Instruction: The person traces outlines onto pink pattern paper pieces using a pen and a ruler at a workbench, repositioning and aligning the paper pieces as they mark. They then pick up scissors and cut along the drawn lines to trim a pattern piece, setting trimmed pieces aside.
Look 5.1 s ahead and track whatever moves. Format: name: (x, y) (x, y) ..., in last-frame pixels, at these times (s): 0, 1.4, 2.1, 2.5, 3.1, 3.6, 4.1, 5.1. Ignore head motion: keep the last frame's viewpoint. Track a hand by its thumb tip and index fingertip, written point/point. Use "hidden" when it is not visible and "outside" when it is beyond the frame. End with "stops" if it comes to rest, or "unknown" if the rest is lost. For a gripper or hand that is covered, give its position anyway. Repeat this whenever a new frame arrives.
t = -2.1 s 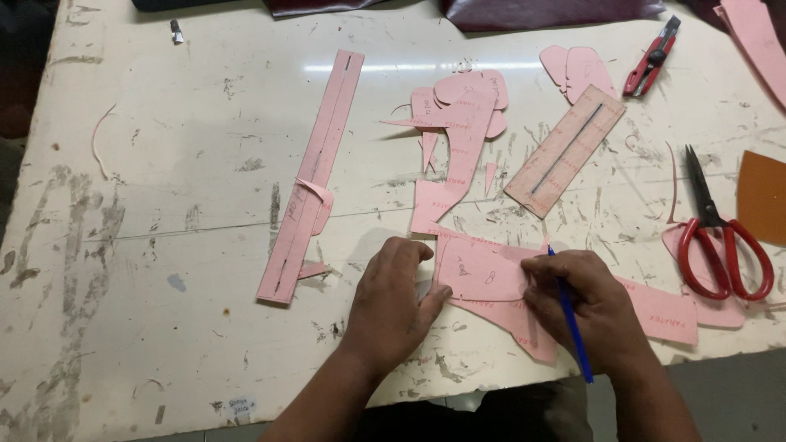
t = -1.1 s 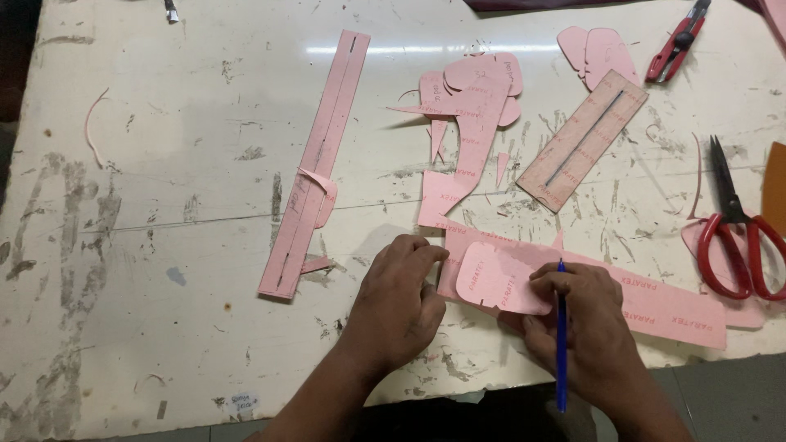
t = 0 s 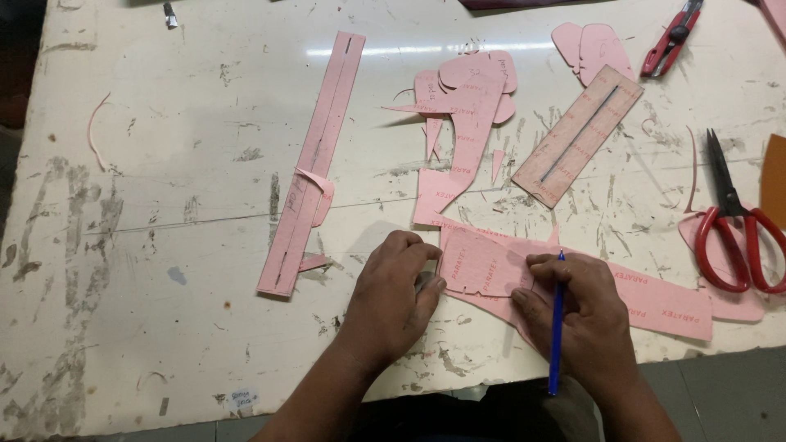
blue pen: (558, 324) (566, 329) (558, 335) (606, 291) (429, 216) (435, 206) (454, 190) (516, 207)
small notched pink template: (488, 266) (486, 269) (489, 271) (478, 267) hidden hidden hidden (461, 257)
left hand: (437, 282)/(434, 253) (434, 285)/(427, 249) (474, 322)/(480, 291) (531, 346)/(505, 295) (530, 357)/(506, 295) (527, 357)/(504, 301) (519, 356)/(498, 296) (526, 356)/(504, 294)
right hand: (518, 297)/(537, 271) (528, 293)/(546, 276) (522, 301)/(535, 281) (522, 268)/(513, 237) (416, 260)/(429, 248) (426, 244)/(436, 233) (438, 226)/(445, 215) (482, 230)/(484, 220)

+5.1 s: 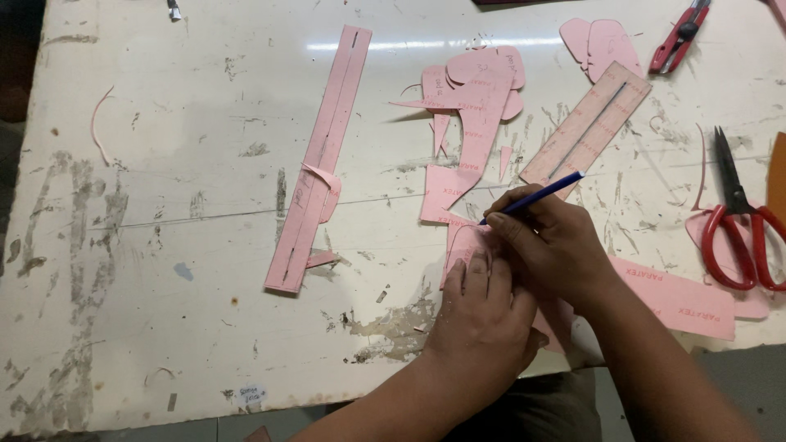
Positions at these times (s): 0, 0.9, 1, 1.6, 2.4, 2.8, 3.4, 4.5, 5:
blue pen: (532, 198) (534, 198) (537, 198) (537, 202) (569, 218) (605, 246) (613, 289) (547, 308) (548, 302)
small notched pink template: (476, 247) (474, 248) (476, 248) (478, 249) (487, 251) (501, 257) (521, 269) (505, 265) (502, 262)
left hand: (542, 344)/(520, 283) (539, 343)/(521, 279) (542, 343)/(520, 282) (541, 344)/(525, 283) (545, 345)/(525, 277) (509, 320)/(524, 280) (488, 287)/(524, 283) (472, 259)/(480, 275) (467, 261)/(472, 275)
right hand: (498, 221)/(499, 211) (500, 220)/(502, 213) (502, 220)/(503, 214) (502, 223)/(504, 216) (532, 242)/(537, 233) (562, 263)/(563, 252) (566, 298)/(565, 284) (506, 305)/(505, 290) (503, 305)/(500, 291)

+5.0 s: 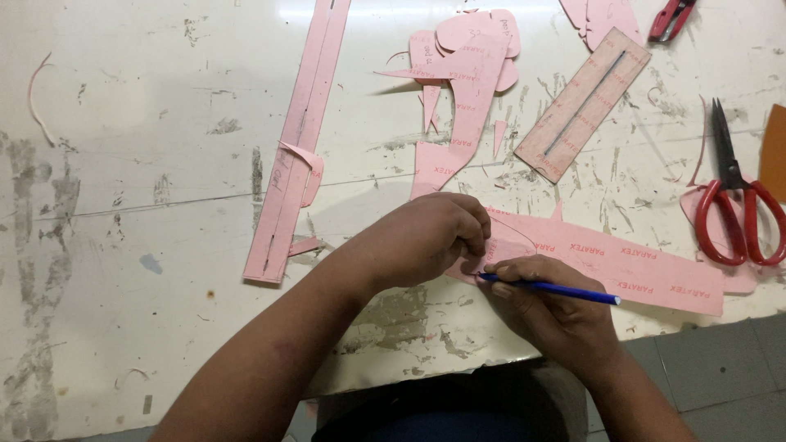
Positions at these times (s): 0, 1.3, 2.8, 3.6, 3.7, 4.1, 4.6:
blue pen: (549, 289) (524, 261) (508, 312) (478, 251) (473, 254) (446, 242) (551, 202)
small notched pink template: (501, 247) hidden hidden (458, 231) (458, 231) (470, 237) (487, 245)
left hand: (463, 247)/(469, 261) (453, 245)/(467, 252) (459, 255)/(466, 254) (485, 344)/(478, 319) (485, 345)/(478, 327) (485, 350)/(482, 331) (483, 333)/(472, 283)
right hand: (501, 292)/(499, 277) (479, 277)/(481, 258) (464, 302)/(464, 283) (458, 285)/(457, 267) (456, 288)/(451, 267) (434, 274)/(443, 259) (522, 214)/(511, 204)

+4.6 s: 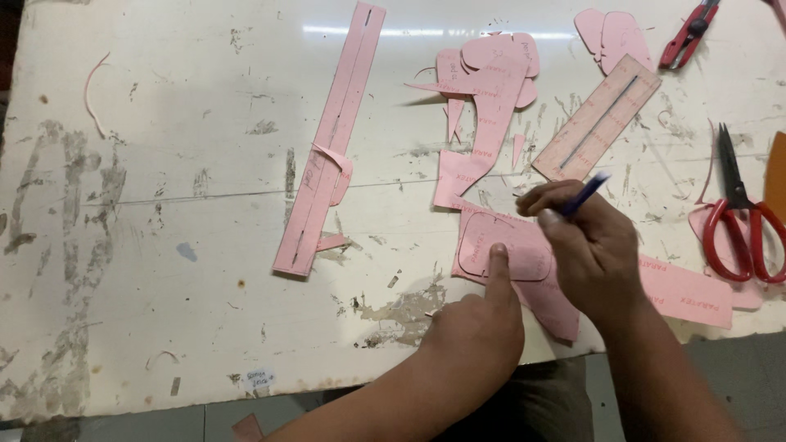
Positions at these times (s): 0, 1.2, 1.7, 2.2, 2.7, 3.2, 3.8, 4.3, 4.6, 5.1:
blue pen: (575, 203) (590, 140) (586, 107) (604, 112) (621, 223) (652, 230) stops
small notched pink template: (506, 248) (717, 163) stops
large irregular pink paper sheet: (651, 282) (627, 259) (652, 257) (658, 256) (775, 251) stops
tan slotted card ruler: (596, 124) (627, 113) (604, 104) (600, 114) (562, 193) (528, 237) stops
left hand: (501, 330)/(491, 282) (512, 286)/(515, 258) (520, 291)/(522, 248) (517, 294)/(515, 252) (521, 282)/(476, 207) (516, 264)/(514, 197) (513, 261)/(519, 217) stops
right hand: (548, 212)/(537, 203) (561, 157)/(642, 125) (553, 129)/(627, 108) (573, 157)/(633, 115) (572, 235)/(575, 242) (616, 228)/(590, 219) (615, 230)/(592, 220) stops

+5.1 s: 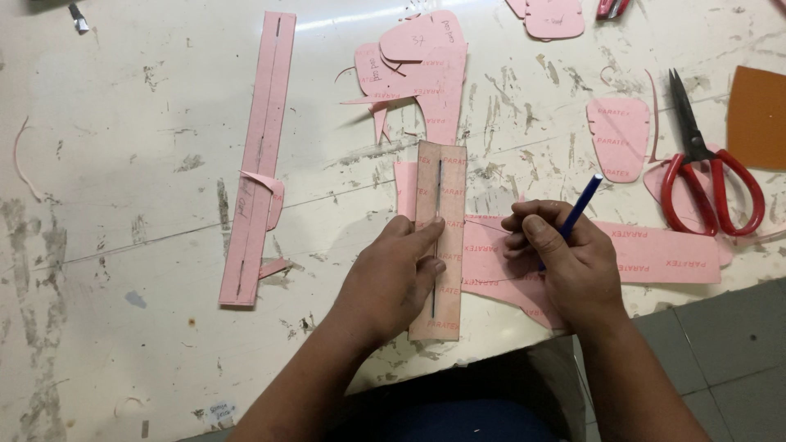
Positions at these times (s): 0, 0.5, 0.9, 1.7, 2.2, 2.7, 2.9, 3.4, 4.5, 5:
blue pen: (574, 216) (580, 221) (588, 222) (535, 226) (535, 227) (531, 234) (532, 233) (530, 264) (607, 264) (555, 264)
tan slotted card ruler: (437, 239) (436, 241) (437, 242) (437, 241) (437, 241) (436, 243) (436, 243) (434, 243) (405, 211) (521, 244)
left hand: (437, 267)/(438, 220) (438, 269)/(439, 222) (438, 270)/(438, 224) (438, 267)/(439, 221) (438, 266)/(439, 222) (436, 269)/(439, 225) (436, 270)/(439, 226) (435, 268)/(436, 225) (408, 238)/(371, 169) (509, 359)/(504, 302)
right hand: (534, 222)/(518, 212) (544, 220)/(520, 213) (577, 214)/(528, 211) (486, 231)/(482, 217) (486, 230)/(483, 217) (484, 237)/(482, 223) (484, 242)/(482, 230) (481, 279)/(477, 268) (554, 263)/(535, 250) (524, 267)/(533, 253)

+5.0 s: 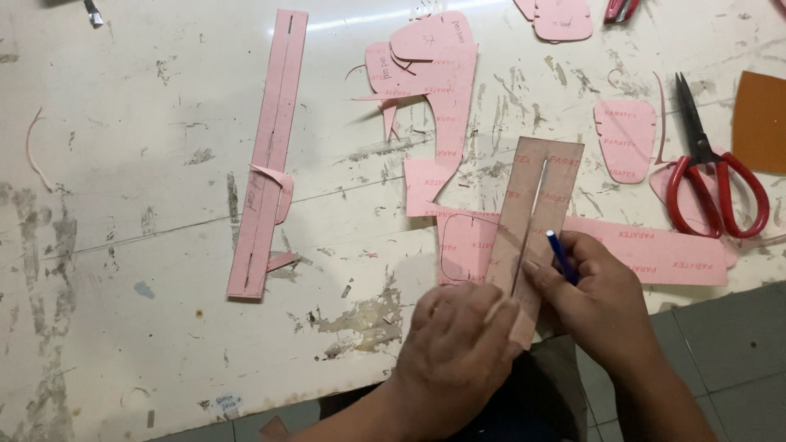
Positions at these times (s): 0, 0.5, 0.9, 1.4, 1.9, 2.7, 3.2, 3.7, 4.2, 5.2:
blue pen: (562, 259) (534, 250) (540, 247) (538, 246) (538, 248) (535, 248) (546, 234) (489, 224) (483, 226) (468, 217)
tan slotted card ruler: (529, 238) (494, 240) (496, 241) (492, 241) (494, 242) (495, 241) (491, 239) (492, 220) (490, 216) (492, 212)
left hand: (517, 350)/(513, 293) (497, 343)/(491, 304) (496, 343)/(485, 304) (494, 343)/(478, 305) (494, 343)/(479, 303) (493, 341)/(484, 304) (491, 336)/(482, 303) (492, 341)/(481, 310) stops
right hand: (532, 262)/(540, 248) (510, 254)/(530, 226) (512, 251)/(532, 229) (509, 251)/(529, 237) (510, 253)/(531, 239) (508, 250)/(530, 236) (525, 235)/(504, 239) (469, 263)/(469, 251) (465, 260)/(470, 244) (455, 261)/(473, 250)

